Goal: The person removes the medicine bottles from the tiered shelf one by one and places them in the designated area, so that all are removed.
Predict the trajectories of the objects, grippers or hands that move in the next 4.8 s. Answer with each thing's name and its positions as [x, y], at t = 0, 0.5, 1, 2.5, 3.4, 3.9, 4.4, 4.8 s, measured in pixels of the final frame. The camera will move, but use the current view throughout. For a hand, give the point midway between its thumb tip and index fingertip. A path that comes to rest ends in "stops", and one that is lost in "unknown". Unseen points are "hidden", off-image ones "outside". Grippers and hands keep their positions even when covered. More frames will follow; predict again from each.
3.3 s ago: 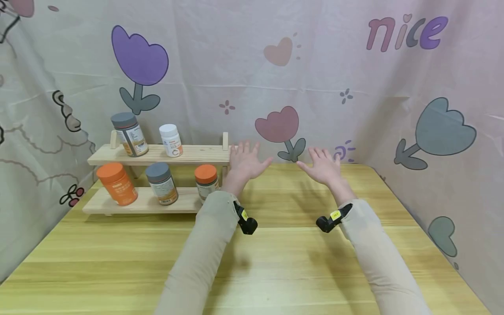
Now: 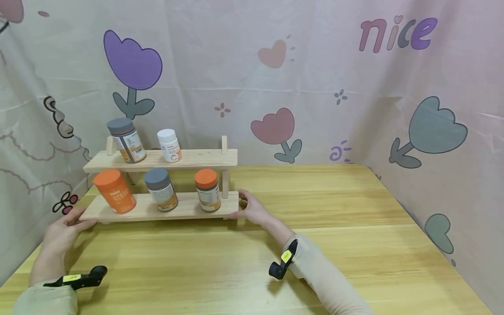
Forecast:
two-tier wooden shelf: [161, 185] [171, 187] [182, 187] [208, 188] stops
small white bottle: [169, 146] [178, 147] [189, 148] [216, 149] stops
gray-lidded bottle with dark-striped label: [127, 141] [136, 143] [147, 143] [174, 144] stops
orange-lidded bottle with white label: [208, 190] [217, 192] [229, 194] [257, 195] stops
gray-lidded bottle with white and orange label: [161, 189] [170, 192] [182, 192] [209, 194] stops
right hand: [227, 203] [236, 206] [247, 207] [274, 207] [276, 205] [284, 175] [264, 144] [230, 136]

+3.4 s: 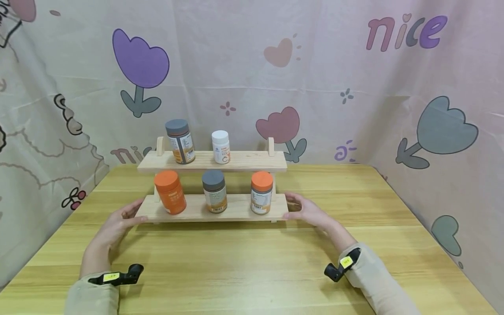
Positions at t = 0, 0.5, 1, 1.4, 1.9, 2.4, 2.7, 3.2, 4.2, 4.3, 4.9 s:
small white bottle: [221, 147] [221, 147] [221, 147] [221, 147] [221, 147] [220, 148] [221, 149] [230, 147] [285, 143] [289, 144] [306, 165]
right hand: [280, 204] [289, 174] [269, 143] [236, 135] [216, 133] [210, 135] [213, 138] [222, 137] [282, 133] [286, 135] [304, 158]

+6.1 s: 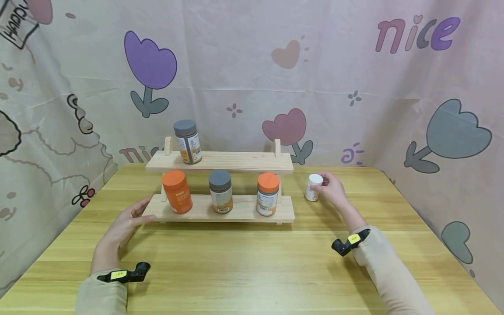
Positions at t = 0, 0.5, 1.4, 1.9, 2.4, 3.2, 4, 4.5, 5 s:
right hand: [311, 182] [314, 173] [287, 132] [245, 120] [208, 121] [184, 134] [180, 139] [181, 140] [185, 134]

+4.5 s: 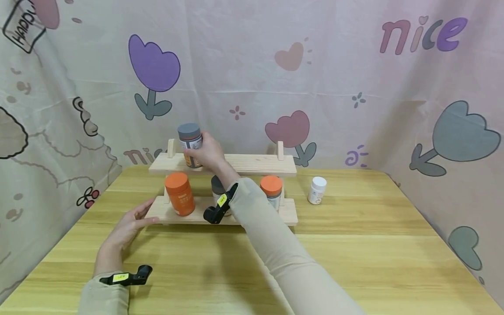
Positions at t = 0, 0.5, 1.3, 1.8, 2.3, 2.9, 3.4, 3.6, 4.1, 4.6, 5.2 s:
gray-lidded bottle with dark-striped label: [192, 146] [197, 139] [239, 120] [274, 128] [301, 139] [333, 155] [353, 174] [355, 179] [354, 188] stops
right hand: [184, 142] [188, 136] [231, 115] [267, 124] [297, 135] [330, 152] [350, 170] [352, 176] [352, 186] [351, 187] [359, 191]

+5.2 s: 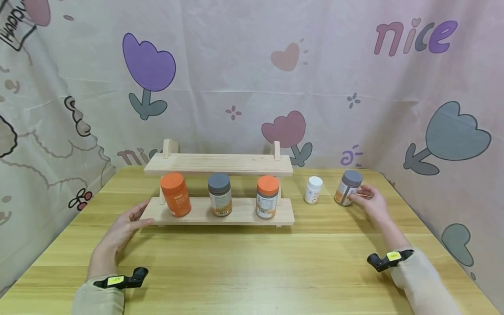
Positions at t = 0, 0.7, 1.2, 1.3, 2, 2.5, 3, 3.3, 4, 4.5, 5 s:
orange-lidded bottle with white label: [267, 197] [267, 197] [267, 197] [267, 197] [267, 197] [266, 197] [268, 197] [275, 195] [309, 193] [323, 202] [322, 209]
right hand: [354, 191] [340, 191] [306, 190] [300, 189] [269, 185] [262, 187] [263, 188] [271, 184] [307, 184] [322, 193] [321, 201]

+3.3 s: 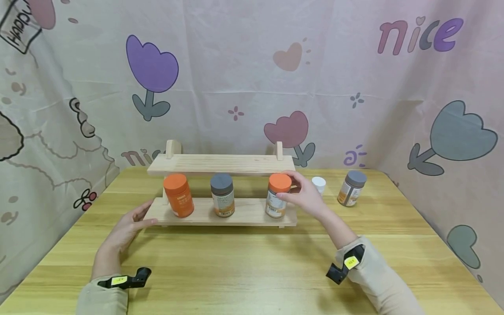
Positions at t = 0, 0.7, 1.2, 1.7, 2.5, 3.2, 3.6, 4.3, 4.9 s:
orange-lidded bottle with white label: [278, 195] [312, 194] [326, 202] [325, 209] stops
right hand: [274, 185] [310, 184] [325, 194] [325, 201] [325, 201] [328, 190] [319, 176] [266, 169] [223, 178]

